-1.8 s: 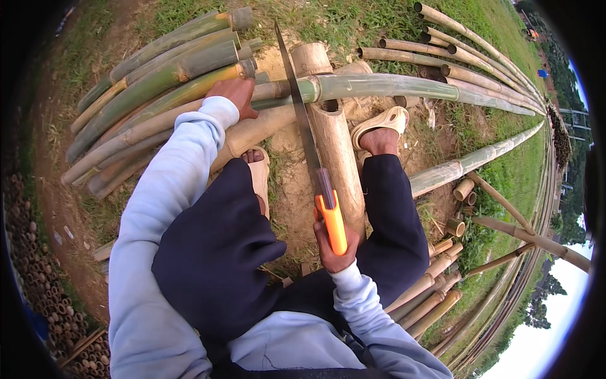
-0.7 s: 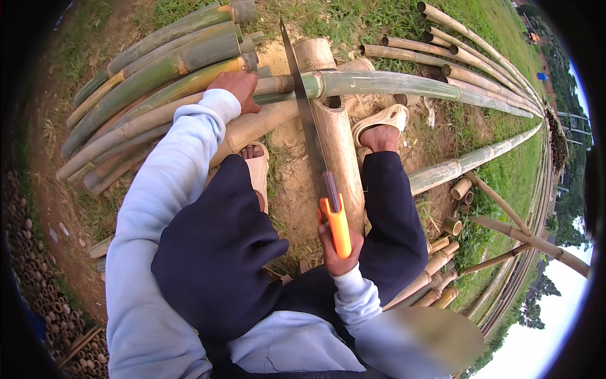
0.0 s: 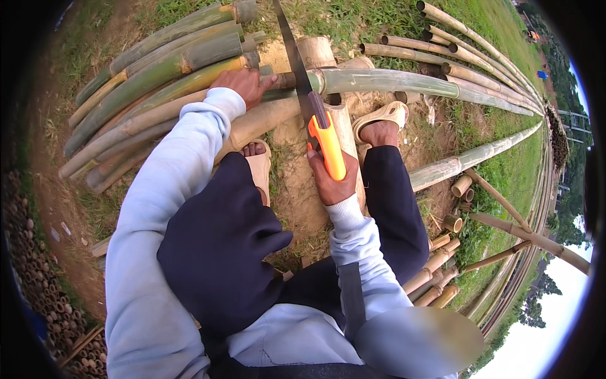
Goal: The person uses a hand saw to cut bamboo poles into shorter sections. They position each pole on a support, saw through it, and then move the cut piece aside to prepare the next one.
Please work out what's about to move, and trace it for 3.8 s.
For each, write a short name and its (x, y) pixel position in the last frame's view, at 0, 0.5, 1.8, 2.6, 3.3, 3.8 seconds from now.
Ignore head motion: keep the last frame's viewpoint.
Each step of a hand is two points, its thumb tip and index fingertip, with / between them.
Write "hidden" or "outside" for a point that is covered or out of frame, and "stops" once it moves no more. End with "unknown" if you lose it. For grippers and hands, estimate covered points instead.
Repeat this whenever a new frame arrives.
hand saw with orange handle: (309, 95) (309, 98) (304, 97) (314, 153) (321, 195) (318, 185)
short green bamboo section: (156, 131) (156, 131) (156, 131) (163, 121) (168, 120) (169, 118)
thin tan bamboo stick: (170, 111) (169, 114) (172, 270) hidden hidden hidden
left hand: (271, 78)/(243, 91) (273, 78)/(245, 91) (218, 224)/(218, 205) (229, 80)/(211, 94) (225, 83)/(207, 99) (223, 81)/(207, 95)
right hand: (307, 164)/(311, 169) (311, 170)/(314, 171) (310, 148)/(314, 159) (315, 216)/(316, 211) (323, 260)/(325, 255) (318, 252)/(319, 250)

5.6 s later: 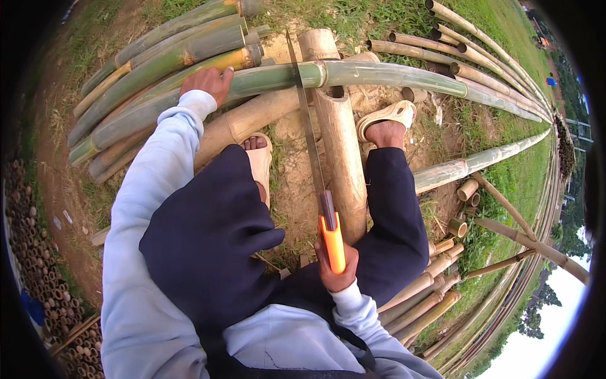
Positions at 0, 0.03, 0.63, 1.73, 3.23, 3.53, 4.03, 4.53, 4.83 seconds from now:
hand saw with orange handle: (317, 171) (317, 155) (313, 121) (316, 161) (318, 171) (309, 83) (308, 118) (319, 164) (305, 103)
left hand: (229, 72)/(213, 87) (231, 72)/(214, 88) (232, 66)/(214, 81) (233, 67)/(215, 81) (230, 66)/(213, 81) (238, 60)/(220, 74) (231, 69)/(213, 83) (230, 67)/(211, 81) (230, 62)/(211, 75)
right hand: (316, 236)/(318, 237) (315, 220)/(319, 223) (312, 180)/(315, 183) (315, 230)/(318, 224) (317, 243)/(322, 233) (305, 139)/(311, 144) (309, 178)/(315, 181) (322, 236)/(326, 222) (302, 160)/(308, 164)

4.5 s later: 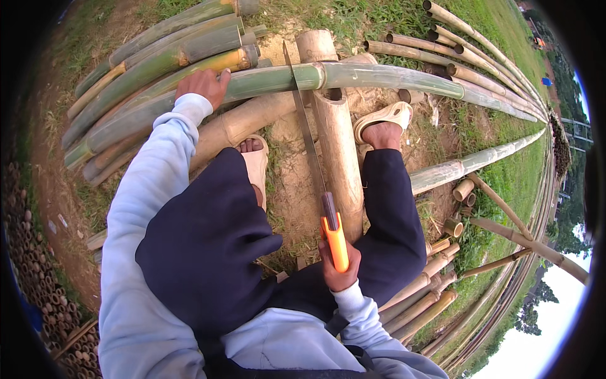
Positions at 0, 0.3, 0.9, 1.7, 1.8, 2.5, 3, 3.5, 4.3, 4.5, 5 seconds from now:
hand saw with orange handle: (317, 171) (304, 108) (304, 124) (316, 180) (307, 119) (306, 89) (306, 94) (305, 104) (303, 115) (318, 180) (317, 175)
right hand: (321, 242)/(324, 229) (301, 166)/(307, 170) (303, 186)/(308, 186) (318, 249)/(321, 242) (308, 179)/(311, 182) (302, 146)/(306, 151) (303, 150)/(308, 154) (308, 163)/(310, 163) (303, 177)/(307, 179) (320, 248)/(326, 234) (319, 241)/(324, 226)

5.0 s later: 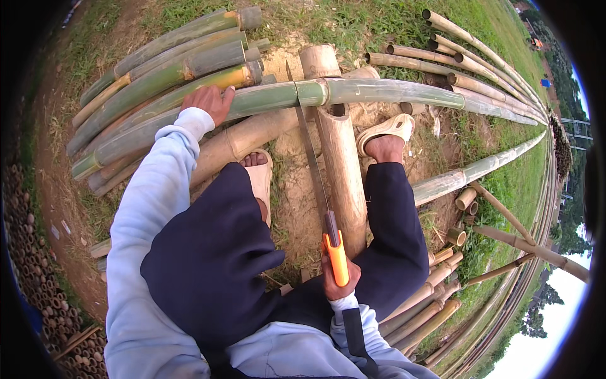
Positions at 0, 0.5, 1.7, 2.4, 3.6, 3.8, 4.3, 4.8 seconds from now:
hand saw with orange handle: (321, 191) (325, 159) (375, 178) (451, 204) (479, 217) (471, 202) (461, 199) (468, 212)
long green bamboo pole: (423, 93) (423, 93) (423, 93) (440, 96) (403, 87) (349, 89) (340, 78) (340, 78)
short green bamboo section: (173, 119) (167, 146) (156, 258) hidden (158, 255) stops
left hand: (231, 88)/(213, 101) (215, 113)/(200, 128) (178, 245)/(163, 234) (339, 104)/(342, 82) (189, 125)/(188, 87) (125, 162)/(122, 127) (183, 233)/(178, 230) (243, 257)/(239, 246)
right hand: (323, 256)/(328, 241) (331, 222)/(331, 215) (369, 250)/(365, 252) (419, 270)/(419, 270) (443, 280)/(439, 281) (436, 278)/(431, 280) (434, 282)/(426, 284) (444, 285)/(438, 280)

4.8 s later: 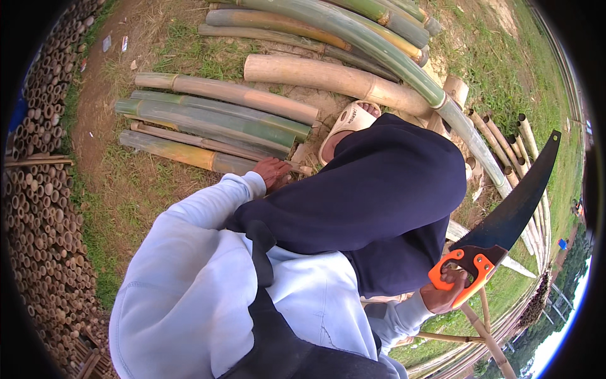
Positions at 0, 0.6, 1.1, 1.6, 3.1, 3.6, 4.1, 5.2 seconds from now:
hand saw with orange handle: (502, 227) (498, 215) (501, 207) (493, 221) (485, 210) (485, 218) (483, 239) (484, 210)
thin tan bamboo stick: (216, 147) (201, 149) (212, 138) hidden (188, 87) (357, 23) (366, 30) (369, 33)
left hand: (286, 178)/(288, 166) (286, 177)/(291, 172) (278, 153)/(277, 140) (255, 141)/(259, 132) (269, 91)/(277, 64) (410, 89)/(419, 74) (409, 80)/(415, 71) (413, 86)/(414, 63)
right hand: (464, 276)/(460, 271) (462, 266)/(456, 266) (455, 252)/(452, 254) (449, 254)/(448, 251) (452, 248)/(442, 252) (452, 257)/(440, 263) (452, 271)/(441, 272) (450, 253)/(445, 254)

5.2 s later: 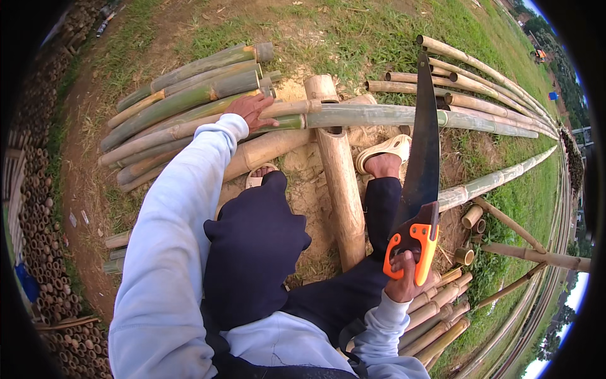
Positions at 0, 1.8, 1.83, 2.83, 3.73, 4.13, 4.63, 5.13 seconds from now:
hand saw with orange handle: (421, 180) (316, 168) (316, 177) (309, 118) (307, 106) (310, 109) (315, 143) (318, 181)
thin tan bamboo stick: (204, 124) (191, 134) (193, 133) (195, 127) (142, 194) stops
left hand: (279, 125)/(270, 102) (256, 141)/(246, 120) (257, 141)/(246, 120) (258, 135)/(246, 114) (264, 142)/(252, 106) (259, 135)/(252, 109) stops
right hand: (409, 253)/(404, 258) (312, 226)/(316, 221) (313, 236)/(317, 229) (306, 175)/(310, 178) (304, 155)/(308, 161) (306, 158)/(308, 160) (314, 202)/(315, 205) (316, 239)/(317, 234)

